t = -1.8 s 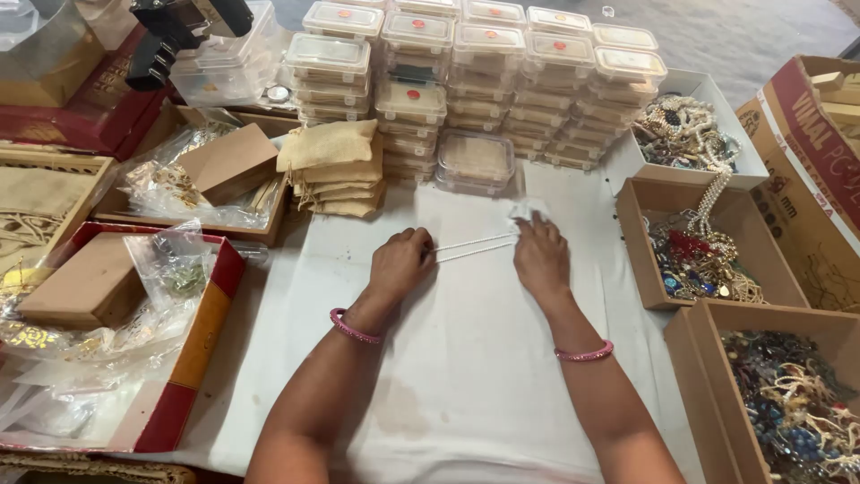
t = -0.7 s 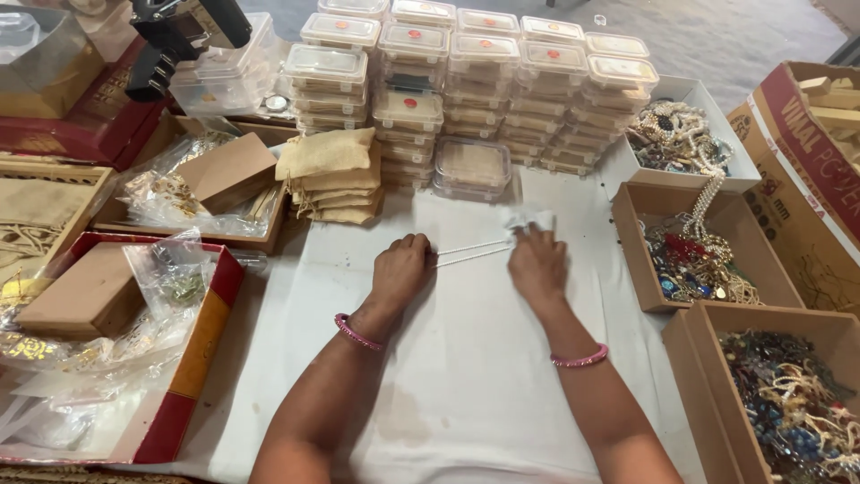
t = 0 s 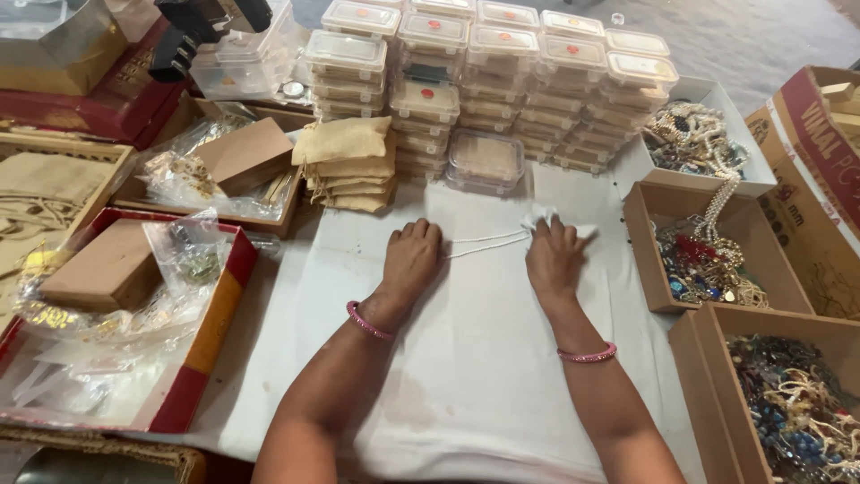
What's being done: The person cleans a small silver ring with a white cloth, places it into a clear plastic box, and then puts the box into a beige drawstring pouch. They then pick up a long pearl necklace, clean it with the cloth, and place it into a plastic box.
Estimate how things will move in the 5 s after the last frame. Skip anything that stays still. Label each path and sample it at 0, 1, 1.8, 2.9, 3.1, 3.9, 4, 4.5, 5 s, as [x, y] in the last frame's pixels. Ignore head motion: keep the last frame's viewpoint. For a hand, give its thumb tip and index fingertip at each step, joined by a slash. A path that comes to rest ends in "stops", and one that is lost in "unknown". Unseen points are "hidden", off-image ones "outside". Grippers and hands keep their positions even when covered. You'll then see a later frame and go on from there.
white polishing cloth: [544, 219] [462, 229] [526, 205] [529, 211] [550, 211] [499, 218] [469, 235] [485, 220] [545, 229]
thin silver chain: [486, 243] [469, 252] [489, 231] [491, 248] [491, 234] [468, 257] [453, 267] [459, 260] [481, 254]
left hand: [443, 244]/[436, 236] [461, 259]/[479, 229] [479, 239]/[473, 241] [485, 259]/[478, 264] [464, 239]/[461, 248] [447, 251]/[434, 253] [451, 269]/[429, 254] [446, 254]/[432, 246] [437, 252]/[431, 247]
right hand: [540, 239]/[540, 223] [462, 266]/[464, 237] [502, 230]/[510, 218] [520, 242]/[513, 227] [545, 234]/[539, 216] [491, 248]/[481, 226] [475, 259]/[460, 237] [492, 252]/[485, 241] [547, 236]/[538, 230]

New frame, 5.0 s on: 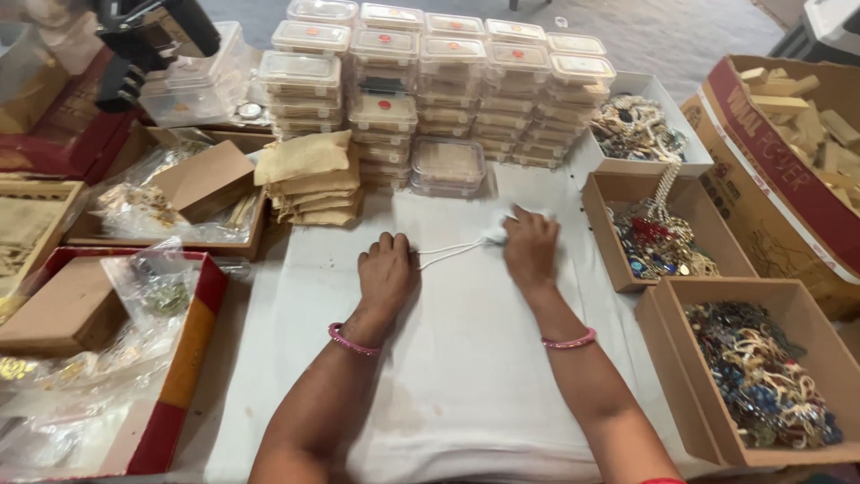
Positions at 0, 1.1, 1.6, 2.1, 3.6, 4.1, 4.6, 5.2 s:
white polishing cloth: [511, 221] [499, 215] [469, 224] [436, 231] [485, 228] [452, 245] [460, 234] [522, 226]
thin silver chain: [453, 251] [450, 253] [441, 255] [486, 239] [448, 255] [439, 266] [443, 262] [461, 255]
left hand: [410, 255]/[403, 251] [412, 255]/[403, 253] [414, 255]/[404, 253] [414, 255]/[404, 251] [422, 256]/[410, 254] stops
right hand: [514, 227]/[504, 222] [486, 242]/[487, 224] [462, 252]/[458, 232] [452, 261]/[426, 248] [474, 251]/[473, 237] [452, 268]/[442, 244] [451, 253]/[449, 223] [492, 251]/[497, 218]

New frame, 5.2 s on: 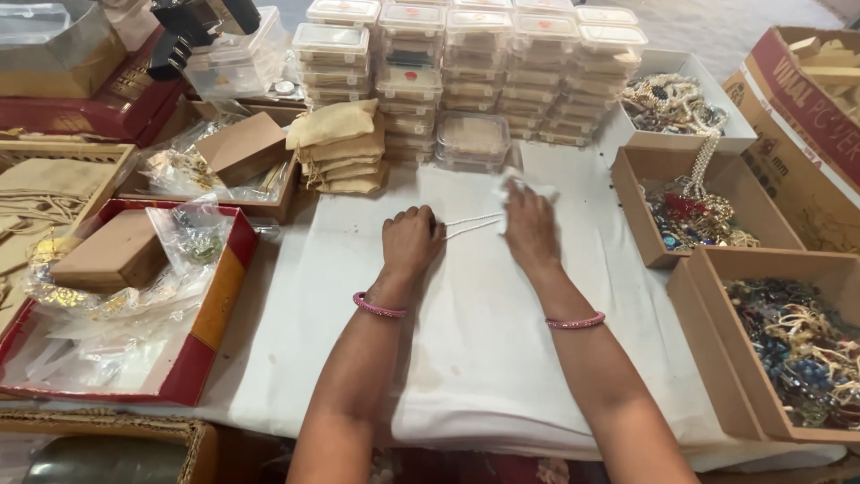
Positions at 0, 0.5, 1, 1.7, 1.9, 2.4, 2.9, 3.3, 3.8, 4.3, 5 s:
white polishing cloth: [529, 191] [536, 199] [505, 194] [542, 206] [576, 217] [569, 216] [569, 216] [569, 216] [564, 207] [468, 206] [468, 212]
left hand: [436, 225]/[428, 224] [440, 224]/[428, 220] [442, 216]/[426, 216] [442, 222]/[435, 218] [447, 222]/[441, 220] [465, 209]/[466, 206] [476, 208]/[477, 189] [458, 194]/[461, 174] [446, 224]/[439, 200] [432, 227]/[430, 207] [435, 225]/[432, 224]
right hand: [502, 221]/[507, 190] [512, 215]/[525, 196] [492, 219]/[497, 197] [527, 218]/[531, 204] [527, 198]/[530, 173] [490, 211]/[484, 195] [485, 215]/[479, 198] [492, 211]/[489, 194] [548, 204]/[560, 179] [457, 240]/[453, 215] [464, 235]/[461, 210]

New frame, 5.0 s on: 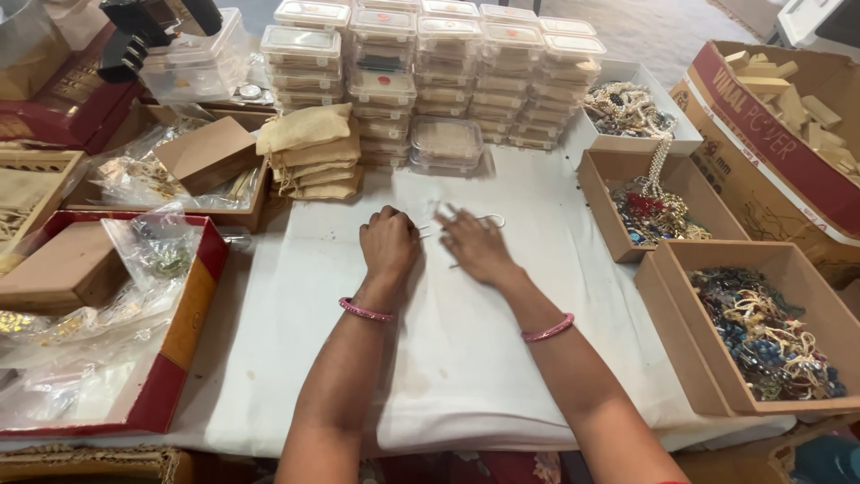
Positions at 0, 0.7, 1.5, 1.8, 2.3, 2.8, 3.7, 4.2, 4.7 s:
white polishing cloth: [446, 215] [467, 211] [528, 197] [537, 214] stops
thin silver chain: [433, 231] [442, 229] [463, 224] [455, 227] [448, 228] [434, 218] [447, 237] [438, 234] [429, 209]
left hand: [413, 229]/[409, 228] [411, 226]/[403, 221] [415, 226]/[408, 222] [437, 216]/[432, 215] [442, 217]/[449, 211] [403, 190]/[425, 187] [432, 210]/[432, 228] [429, 206]/[435, 220] [426, 220]/[432, 189]
right hand: [442, 238]/[438, 214] [477, 229]/[466, 226] [506, 218]/[515, 197] [473, 214]/[485, 180] [448, 237]/[446, 214] [441, 236]/[450, 234] [458, 215]/[466, 210] [441, 225]/[446, 219] [435, 235]/[435, 225]

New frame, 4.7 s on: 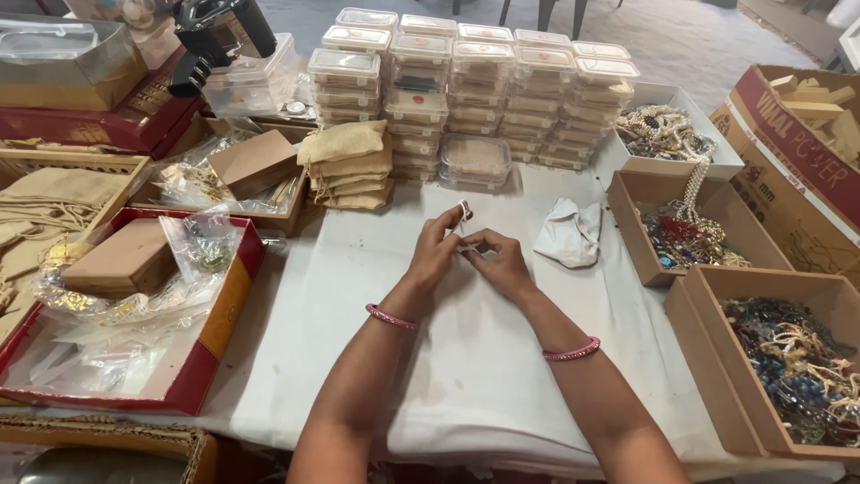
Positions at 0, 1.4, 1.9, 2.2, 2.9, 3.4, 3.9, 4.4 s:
thin silver chain: [462, 225] [469, 239] stops
left hand: [459, 235]/[467, 205] [472, 245]/[471, 246] [479, 246]/[475, 243] [476, 246]/[472, 243] [469, 243]/[469, 234] [464, 231]/[465, 222] [466, 234]/[467, 228] [460, 231]/[459, 227]
right hand: [467, 250]/[467, 240] [478, 246]/[477, 230] [481, 240]/[485, 236] [478, 242]/[483, 238] [477, 240]/[479, 232] [477, 238]/[470, 224] [481, 237]/[479, 230] [473, 249]/[470, 224]

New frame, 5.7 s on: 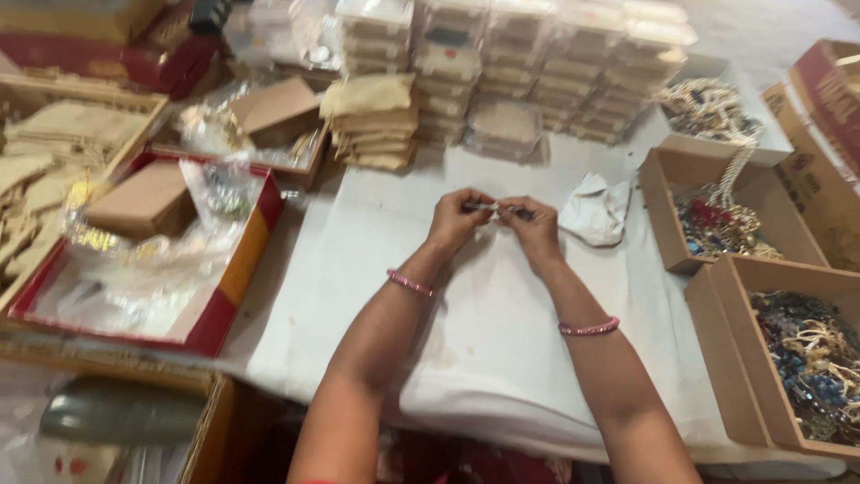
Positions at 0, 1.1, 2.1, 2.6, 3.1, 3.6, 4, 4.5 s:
thin silver chain: [493, 210] [471, 228] [473, 234] [469, 236] [466, 232] [470, 228] [468, 223] [474, 222]
small clear plastic bag: hidden hidden [53, 296] [120, 225] [437, 192] [463, 205] [462, 213] [473, 214]
left hand: [489, 212]/[490, 203] [132, 285]/[124, 285] [34, 288]/[12, 286] [111, 241]/[110, 225] [437, 202]/[441, 202] [454, 214]/[455, 197] [460, 219]/[457, 205] [466, 223]/[466, 211]
right hand: [500, 211]/[499, 203] [480, 229]/[478, 218] [481, 234]/[478, 223] [477, 236]/[474, 225] [476, 235]/[472, 224] [476, 230]/[473, 214] [475, 228]/[469, 215] [478, 228]/[475, 219]

